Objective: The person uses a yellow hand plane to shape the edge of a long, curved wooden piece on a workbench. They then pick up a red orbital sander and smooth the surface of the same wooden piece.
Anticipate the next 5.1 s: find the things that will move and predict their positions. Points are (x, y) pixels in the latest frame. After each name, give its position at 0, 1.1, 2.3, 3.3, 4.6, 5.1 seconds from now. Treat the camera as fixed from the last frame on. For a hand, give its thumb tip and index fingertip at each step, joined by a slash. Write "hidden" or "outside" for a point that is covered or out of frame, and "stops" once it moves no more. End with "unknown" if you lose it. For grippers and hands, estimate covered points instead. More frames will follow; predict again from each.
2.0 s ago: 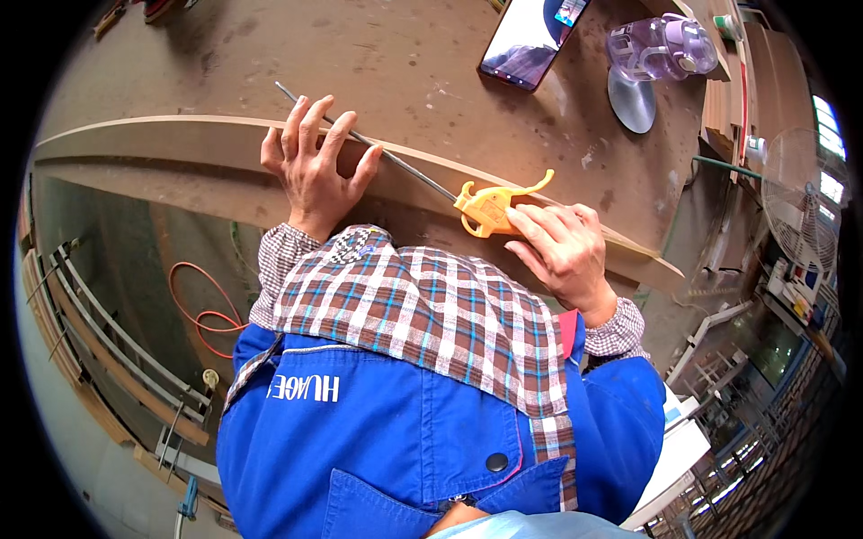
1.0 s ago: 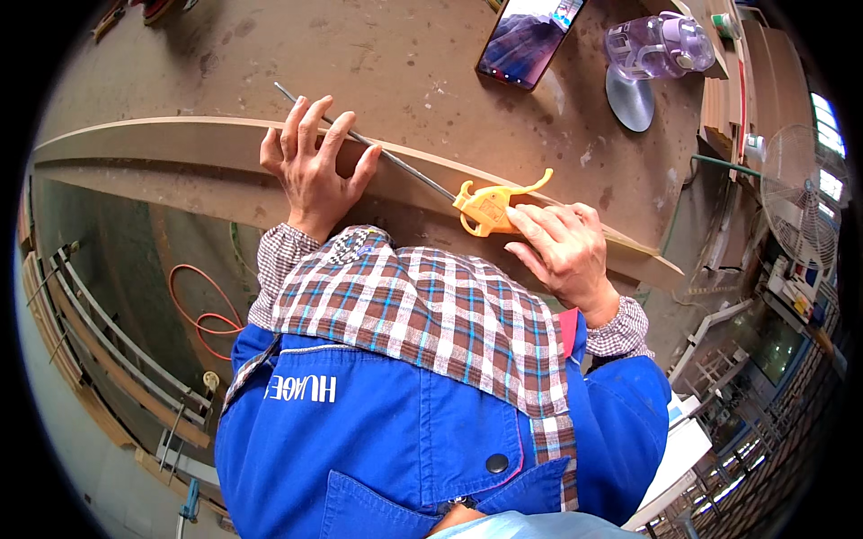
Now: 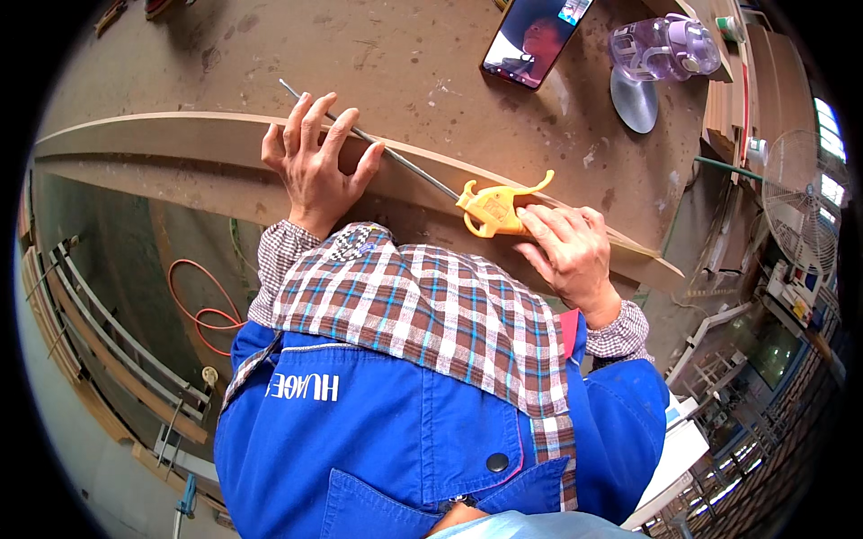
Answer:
yellow air blow gun with long metal nozzle: (494, 209) (488, 211) (475, 206) (434, 172) (455, 188) (460, 187)
left hand: (378, 145)/(355, 116) (380, 152)/(354, 127) (349, 150)/(335, 121) (423, 190)/(424, 139) (448, 210)/(442, 154) (456, 218)/(449, 155)
right hand: (524, 246)/(527, 214) (517, 244)/(514, 222) (503, 235)/(504, 215) (460, 193)/(467, 190) (477, 227)/(477, 207) (483, 220)/(479, 192)

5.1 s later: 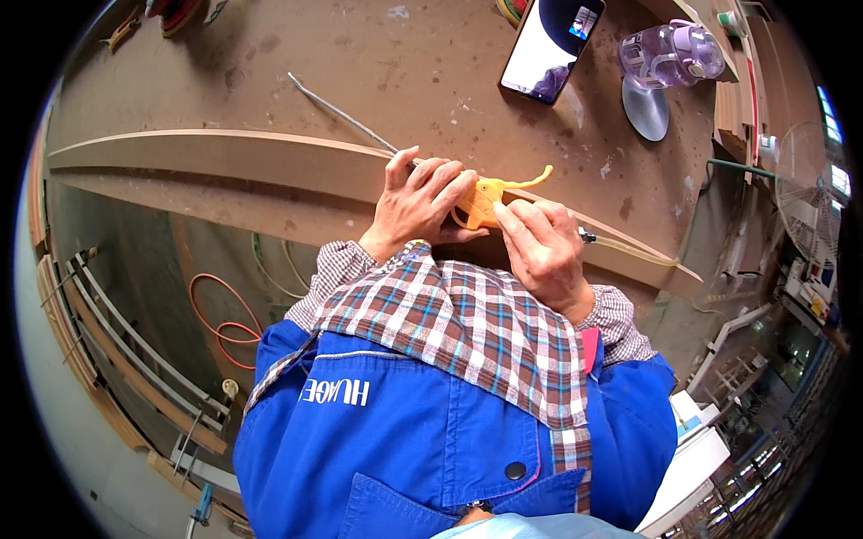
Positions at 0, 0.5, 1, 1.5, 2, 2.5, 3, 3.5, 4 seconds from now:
right hand: (507, 234)/(503, 207) (509, 230)/(505, 205) (508, 230)/(505, 208) (508, 227)/(504, 202) (510, 225)/(505, 200) (512, 226)/(507, 202) (515, 224)/(506, 202) (518, 218)/(509, 195) (521, 218)/(512, 188)

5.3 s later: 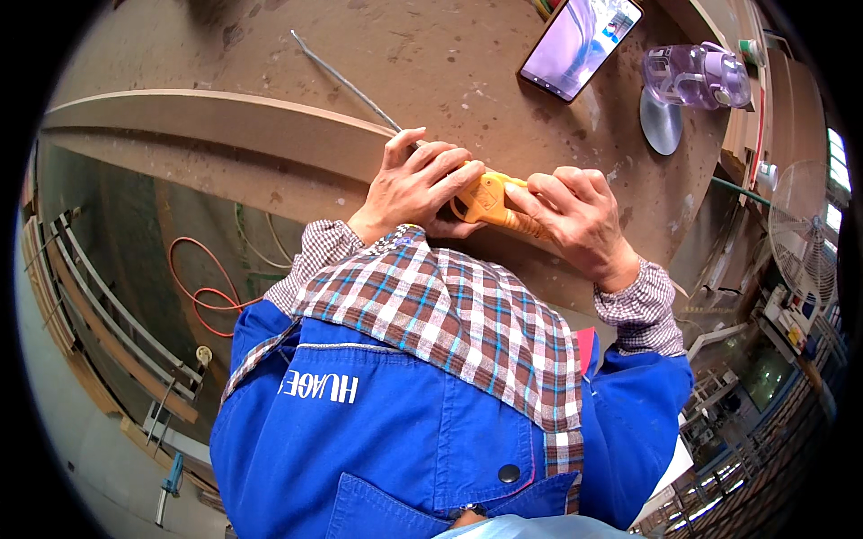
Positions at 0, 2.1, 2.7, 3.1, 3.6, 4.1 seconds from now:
left hand: (475, 219)/(480, 167) (481, 218)/(460, 156) stops
right hand: (533, 215)/(519, 187) (487, 209)/(468, 176) (519, 236)/(510, 212) (516, 229)/(507, 206) (516, 230)/(507, 208) (514, 212)/(518, 201)

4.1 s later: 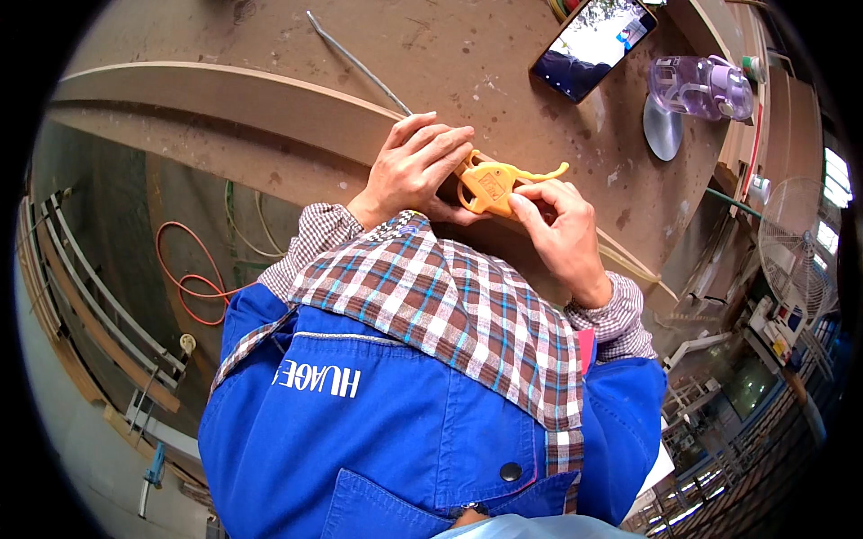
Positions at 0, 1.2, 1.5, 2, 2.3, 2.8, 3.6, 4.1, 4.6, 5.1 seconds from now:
right hand: (517, 206)/(521, 195) (515, 193)/(512, 193) (516, 193)/(512, 194) (516, 193)/(513, 191) (517, 191)/(513, 192) (522, 199)/(517, 200) (518, 201)/(515, 202) (539, 224)/(541, 205) (530, 228)/(525, 212) (535, 229)/(531, 213)

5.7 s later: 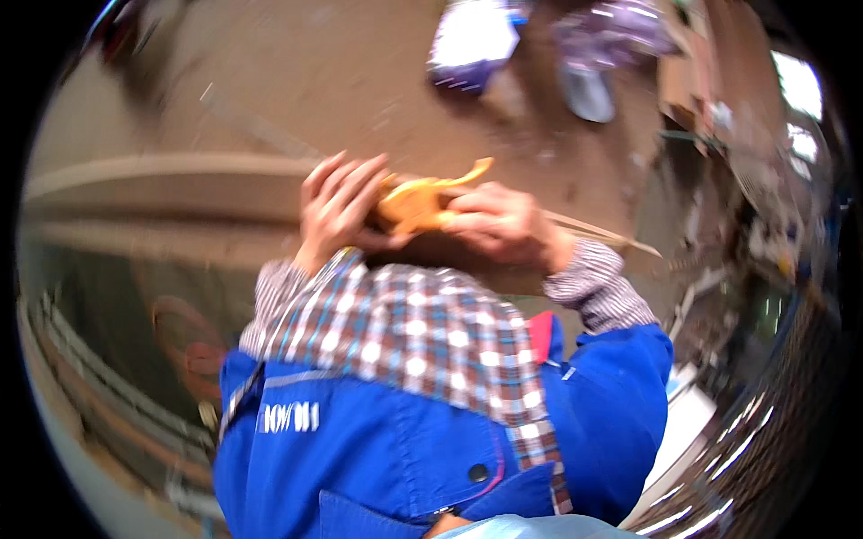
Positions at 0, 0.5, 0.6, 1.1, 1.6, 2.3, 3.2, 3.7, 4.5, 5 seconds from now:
yellow air blow gun with long metal nozzle: (415, 206) (373, 203) (374, 202) (373, 202) (377, 204) (395, 214) stops
left hand: (407, 228)/(378, 175) (358, 214)/(341, 172) (357, 213)/(340, 172) (360, 214)/(342, 173) (364, 216)/(343, 174) (379, 246)/(337, 203) (383, 255)/(369, 248) (396, 246)/(376, 241) (393, 244)/(360, 250) (394, 243)/(362, 248)
right hand: (462, 232)/(447, 223) (419, 237)/(409, 222) (419, 237)/(411, 223) (421, 235)/(420, 225) (425, 232)/(429, 227) (444, 235)/(425, 226) (449, 234)/(427, 225) (445, 237)/(424, 224) (459, 207)/(417, 194) (459, 203)/(416, 195)

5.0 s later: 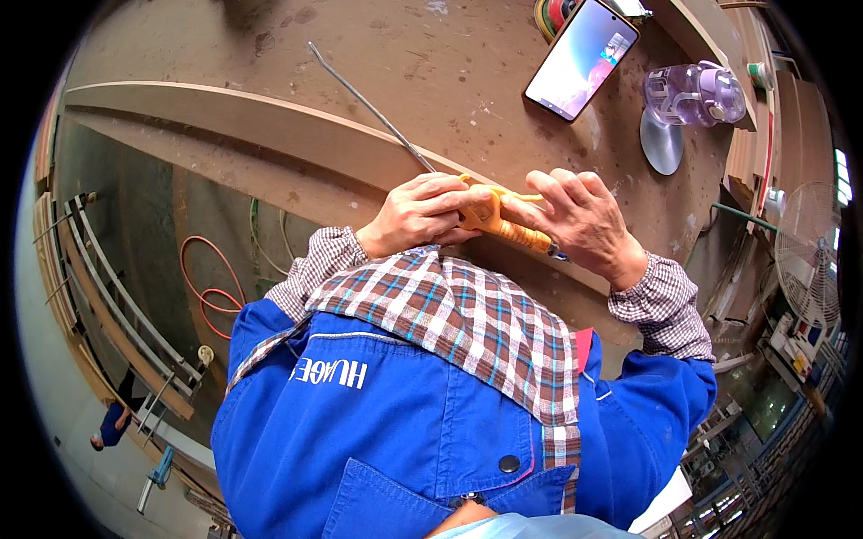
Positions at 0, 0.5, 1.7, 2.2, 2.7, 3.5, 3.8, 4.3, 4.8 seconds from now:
left hand: (469, 231)/(438, 225) (469, 233)/(448, 222) (469, 231)/(437, 226) (469, 231)/(436, 226) (468, 232)/(443, 222) (454, 227)/(438, 215) (453, 224)/(433, 218) (456, 224)/(450, 207) (449, 225)/(441, 215)
right hand: (542, 214)/(508, 193) (542, 209)/(507, 191) (561, 196)/(527, 178) (557, 212)/(518, 192) (556, 219)/(516, 203) (485, 238)/(493, 186) (487, 237)/(495, 185) (486, 237)/(493, 184) (484, 236)/(487, 184)

